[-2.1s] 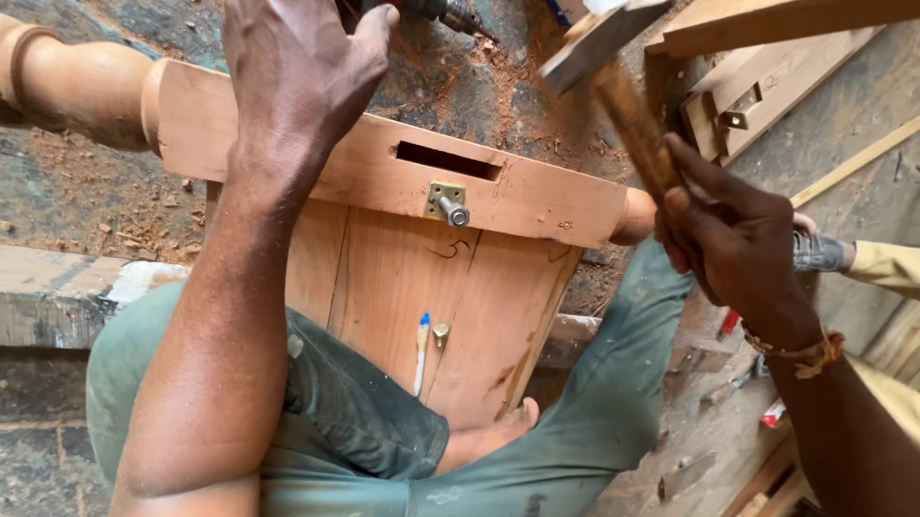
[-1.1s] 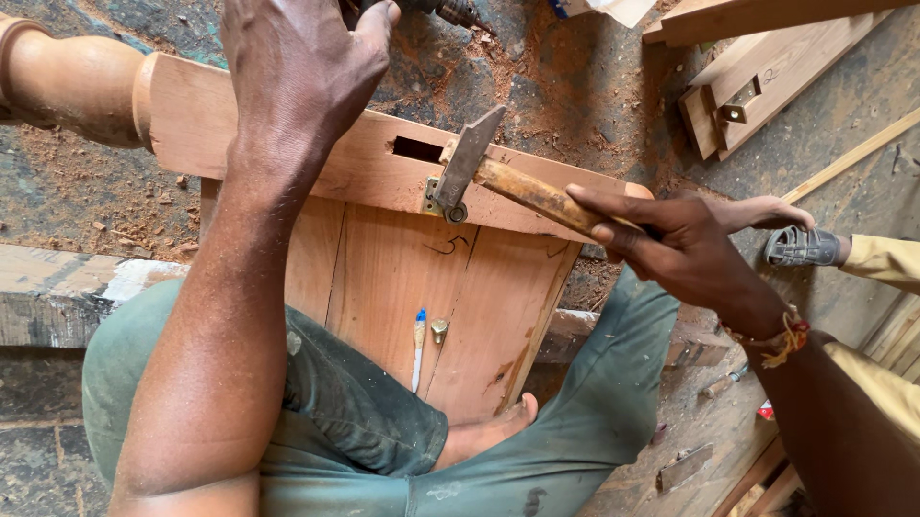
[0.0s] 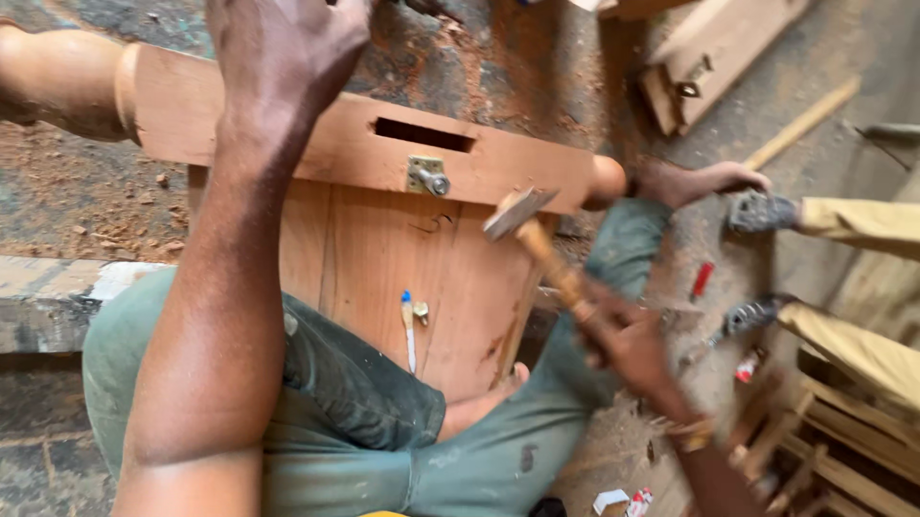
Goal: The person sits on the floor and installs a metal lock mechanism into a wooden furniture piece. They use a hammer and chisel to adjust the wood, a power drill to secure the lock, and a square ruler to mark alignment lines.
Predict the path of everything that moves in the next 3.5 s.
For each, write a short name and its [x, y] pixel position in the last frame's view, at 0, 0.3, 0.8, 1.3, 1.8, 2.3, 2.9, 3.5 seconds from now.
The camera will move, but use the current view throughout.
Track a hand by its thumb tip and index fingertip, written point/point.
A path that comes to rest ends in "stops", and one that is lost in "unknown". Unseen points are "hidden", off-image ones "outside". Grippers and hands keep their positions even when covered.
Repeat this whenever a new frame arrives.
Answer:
wooden-handled hammer: [553, 266] [497, 339] [443, 332] stops
dark metal drill bit: hidden hidden hidden [344, 194] [327, 208] stops
cylindrical metal sleeve nut: [438, 184] [438, 184] [446, 173] [444, 152] [437, 152] [440, 143] [442, 146] hidden
right hand: [583, 310]/[580, 283] [506, 379]/[522, 344] [412, 177]/[443, 166] [476, 185]/[493, 146] [418, 178]/[455, 151] [411, 175]/[469, 133] [459, 189]/[468, 146] [438, 258]/[451, 245]

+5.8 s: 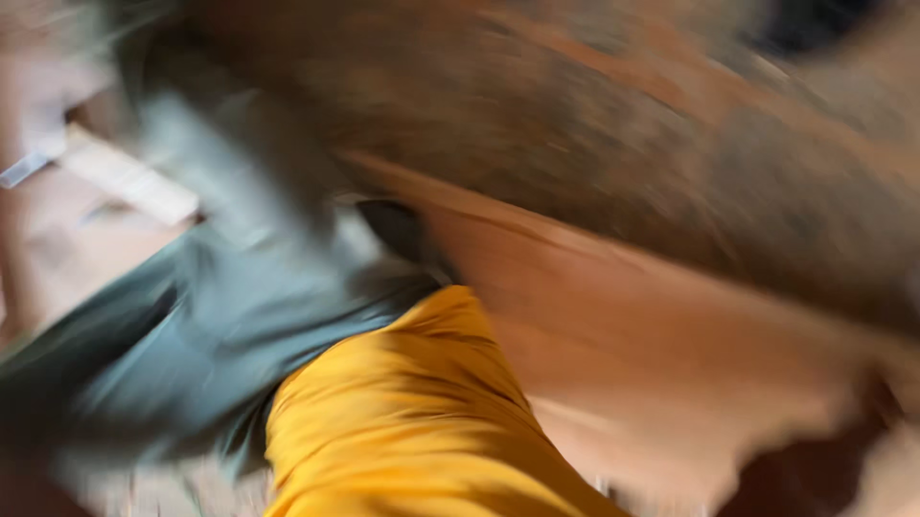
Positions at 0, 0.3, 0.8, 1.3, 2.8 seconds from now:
left hand: [82, 157]/[49, 151] [29, 79]/outside outside outside outside
right hand: [756, 188]/[802, 192] [740, 227]/[780, 237] [702, 257]/[730, 265] [595, 270]/[608, 269] outside

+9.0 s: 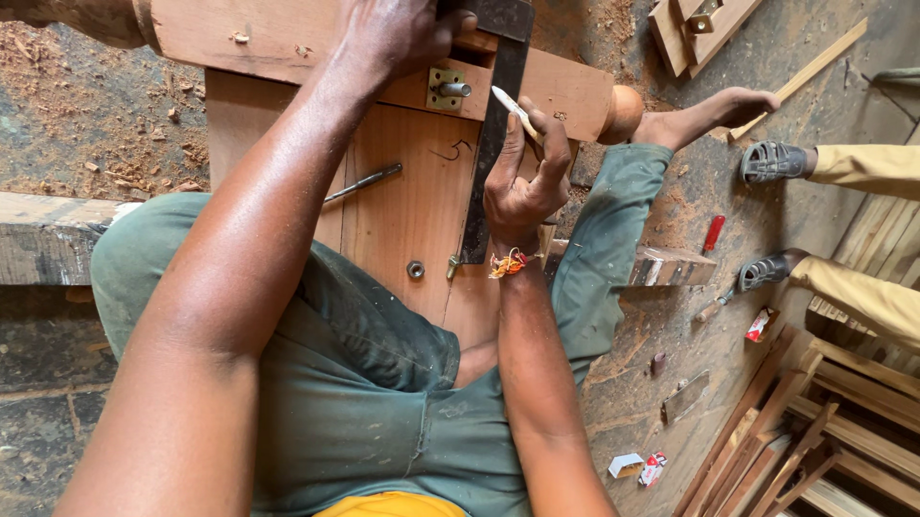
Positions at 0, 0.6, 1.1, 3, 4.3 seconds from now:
black metal square ruler: hidden [506, 79] [509, 91] [536, 98] [456, 200]
white pen with blue cap: [519, 115] [502, 102] [494, 140] [526, 310] [443, 281]
right hand: [516, 122]/[541, 115] [500, 119]/[512, 110] [492, 158]/[497, 149] [517, 314]/[530, 297] [451, 286]/[471, 276]

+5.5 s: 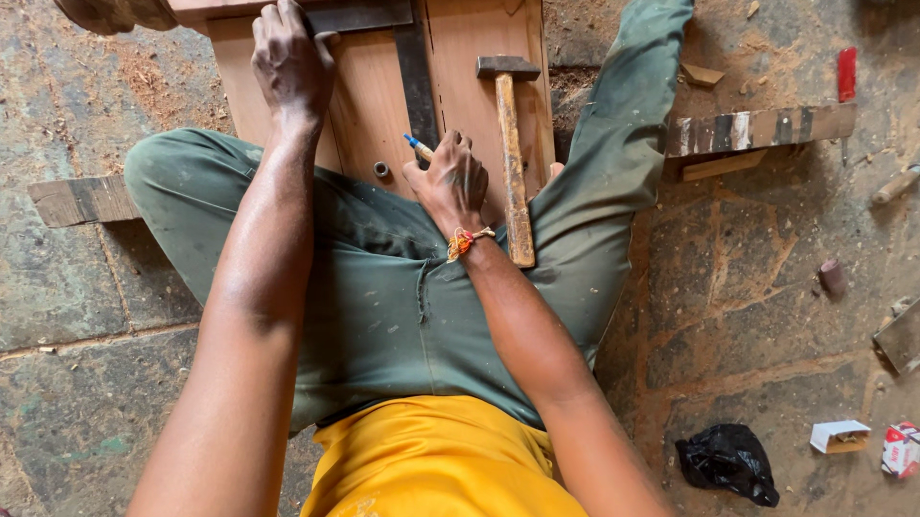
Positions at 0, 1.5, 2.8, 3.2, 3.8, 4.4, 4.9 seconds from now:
black metal square ruler: [414, 72] [416, 68] [417, 78] [417, 54] stops
white pen with blue cap: [423, 149] [422, 138] [417, 53] [414, 76] stops
right hand: [416, 162]/[445, 150] [415, 150]/[442, 125] [439, 61]/outside [403, 91]/[439, 53] [404, 88]/[435, 48] stops

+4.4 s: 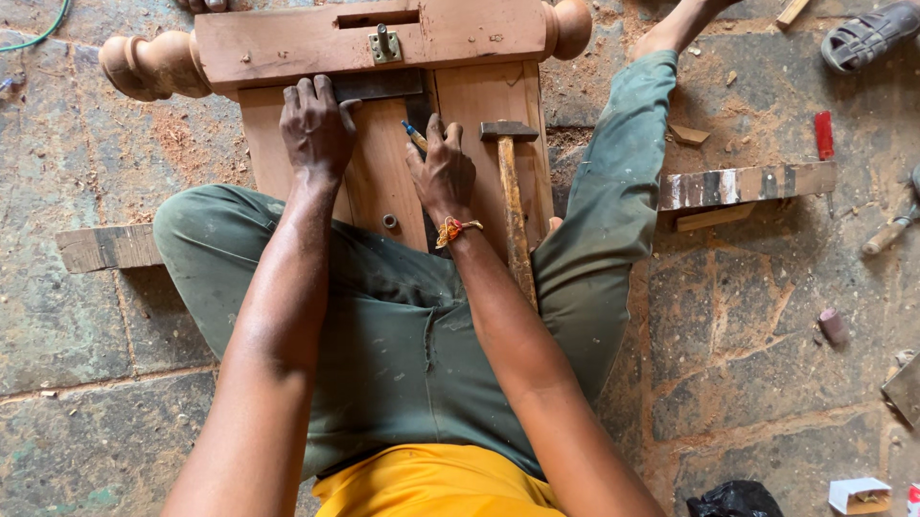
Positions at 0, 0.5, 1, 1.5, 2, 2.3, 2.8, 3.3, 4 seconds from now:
black metal square ruler: [420, 115] [421, 116] [419, 141] [430, 151] [427, 148] stops
white pen with blue cap: [417, 138] [417, 139] [423, 139] [482, 105] [480, 69] [465, 74] [484, 52] [493, 71] [440, 76]
left hand: [355, 101]/[315, 77] [356, 104]/[320, 77] [381, 101]/[337, 53] [384, 107]/[351, 63] [378, 107]/[350, 58] [378, 109]/[347, 59] [386, 106]/[347, 61] [381, 109]/[352, 63] [388, 105]/[350, 64]
right hand: [410, 147]/[436, 114] [409, 146]/[436, 114] [416, 137]/[441, 111] [468, 89]/[466, 102] [493, 64]/[482, 59] [478, 74]/[478, 66] [510, 58]/[509, 49] [525, 61]/[538, 41] [449, 72]/[449, 64]

